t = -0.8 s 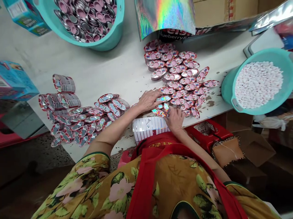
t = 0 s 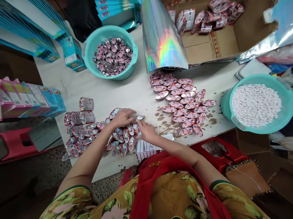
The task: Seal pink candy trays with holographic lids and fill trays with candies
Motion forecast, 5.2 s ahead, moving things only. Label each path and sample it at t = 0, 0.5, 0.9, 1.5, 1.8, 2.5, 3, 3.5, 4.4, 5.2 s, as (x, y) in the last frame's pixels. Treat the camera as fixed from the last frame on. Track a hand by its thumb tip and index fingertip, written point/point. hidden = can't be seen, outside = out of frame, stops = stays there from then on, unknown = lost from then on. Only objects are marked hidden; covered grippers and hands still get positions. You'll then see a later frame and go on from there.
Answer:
holographic lid sticker sheet: (151, 148) (151, 148) (151, 148) (159, 148) (155, 141) (156, 138) (159, 138) (157, 140) (154, 143) (177, 160)
bunch of open pink candy trays: (172, 87) (168, 85) (168, 103) (169, 99) stops
left hand: (137, 114)/(138, 112) (163, 78)/(162, 75) (152, 96)/(152, 93) (156, 149)/(155, 142) (162, 140)/(161, 132) (170, 132)/(169, 132) (166, 131)/(163, 132) (159, 132)/(155, 133) (142, 136)/(142, 134) (162, 155)/(157, 156)
right hand: (139, 132)/(138, 118) (167, 81)/(169, 76) (168, 104)/(169, 102) (169, 140)/(170, 142) (169, 136)/(169, 134) (173, 132)/(174, 127) (174, 129)/(174, 131) (166, 129)/(167, 131) (169, 133)/(169, 136) (191, 154)/(189, 156)

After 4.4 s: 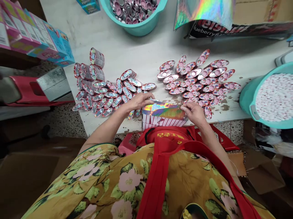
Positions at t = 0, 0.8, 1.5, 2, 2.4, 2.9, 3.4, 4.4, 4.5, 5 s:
holographic lid sticker sheet: (164, 113) (182, 133) (183, 121) (183, 121) (181, 121) (175, 121) (173, 120) stops
oval holographic lid: hidden hidden hidden hidden hidden hidden hidden (178, 111) (180, 108) (184, 95)
left hand: (154, 103)/(153, 103) (169, 126)/(163, 127) (179, 114)/(176, 107) (186, 108)/(186, 106) (181, 115)/(177, 111) (183, 111)/(181, 111) (177, 116)/(175, 114) (177, 110)/(173, 111) (177, 106)/(172, 107) (177, 97)/(177, 98)
right hand: (181, 107)/(181, 110) (196, 132)/(194, 133) (201, 119)/(207, 114) (210, 111)/(212, 104) (199, 122)/(198, 120) (185, 117)/(183, 115) (183, 116)/(182, 112) (185, 110)/(181, 109) (188, 107)/(182, 105) (190, 94)/(190, 95)

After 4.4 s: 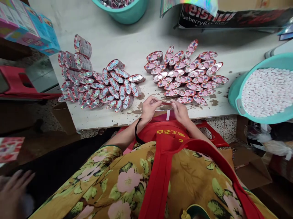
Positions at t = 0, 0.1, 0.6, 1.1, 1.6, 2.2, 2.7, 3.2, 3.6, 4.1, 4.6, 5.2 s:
holographic lid sticker sheet: (161, 116) (161, 116) (161, 116) (161, 116) (163, 113) (162, 113) (167, 112) (167, 112) (167, 112) (165, 113) (166, 112) (172, 111)
oval holographic lid: (165, 103) (165, 100) (172, 87) stops
oval holographic lid: hidden hidden hidden hidden hidden hidden (175, 107) (186, 94) stops
left hand: (162, 102)/(159, 103) (162, 97)/(158, 98) (165, 89)/(164, 91) (162, 88)/(162, 88) (163, 107)/(163, 110) (170, 116)/(170, 117) (176, 102)/(170, 103) (179, 94)/(179, 97) (180, 91)/(175, 94) (171, 110)/(170, 111) (174, 117)/(174, 118) (178, 103)/(175, 103)
right hand: (172, 102)/(169, 102) (173, 98)/(169, 98) (178, 86)/(178, 88) (178, 83)/(180, 83) (172, 110)/(171, 107) (174, 107)/(173, 110) (181, 108)/(179, 109) (192, 95)/(192, 96) (196, 89)/(197, 89) (179, 111)/(178, 109) (179, 108)/(178, 111) (185, 106)/(185, 110)

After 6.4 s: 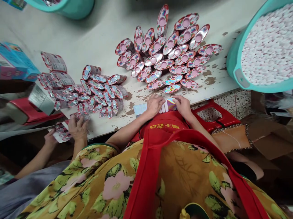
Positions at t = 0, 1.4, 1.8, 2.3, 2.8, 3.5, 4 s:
left hand: (164, 100)/(164, 102) (183, 82)/(183, 84) (183, 78)/(181, 79) (213, 60)/(211, 58) (170, 94)/(165, 95) (172, 104)/(173, 100) (179, 109)/(177, 109)
right hand: (173, 100)/(172, 98) (194, 88)/(195, 90) (193, 85)/(198, 86) (191, 87)/(196, 83) (183, 103)/(184, 101) (174, 101)/(174, 103) (177, 95)/(177, 99)

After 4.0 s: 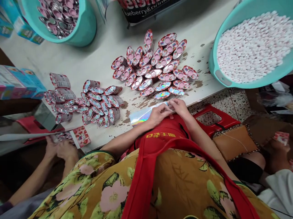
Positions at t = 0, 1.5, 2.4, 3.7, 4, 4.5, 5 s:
oval holographic lid: (168, 107) (181, 84) stops
oval holographic lid: hidden hidden hidden (150, 107) (157, 101) (168, 77) (168, 77)
left hand: (171, 111)/(169, 112) (148, 111)/(147, 112) (152, 112)/(153, 105) (145, 109)/(143, 110) (153, 101)/(149, 102) (160, 76)/(160, 78) (161, 73)/(159, 72)
right hand: (169, 99)/(170, 103) (162, 108)/(160, 108) (157, 106)/(156, 106) (157, 102)/(155, 104) (159, 102)/(164, 105) (175, 79)/(175, 81) (175, 77)/(179, 78)

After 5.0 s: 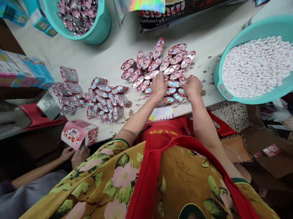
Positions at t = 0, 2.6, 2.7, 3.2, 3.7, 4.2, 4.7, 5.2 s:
holographic lid sticker sheet: (159, 114) (159, 114) (159, 114) (150, 117) (153, 117) (153, 116) (147, 116) (147, 116)
oval holographic lid: hidden hidden hidden hidden hidden hidden (145, 109) (139, 99)
right hand: (181, 84)/(185, 85) (156, 107)/(156, 108) (156, 108)/(155, 109) (157, 110)/(157, 110) (157, 109)/(157, 109) (158, 109)/(157, 109) (152, 107)/(151, 106) (144, 100)/(146, 102)

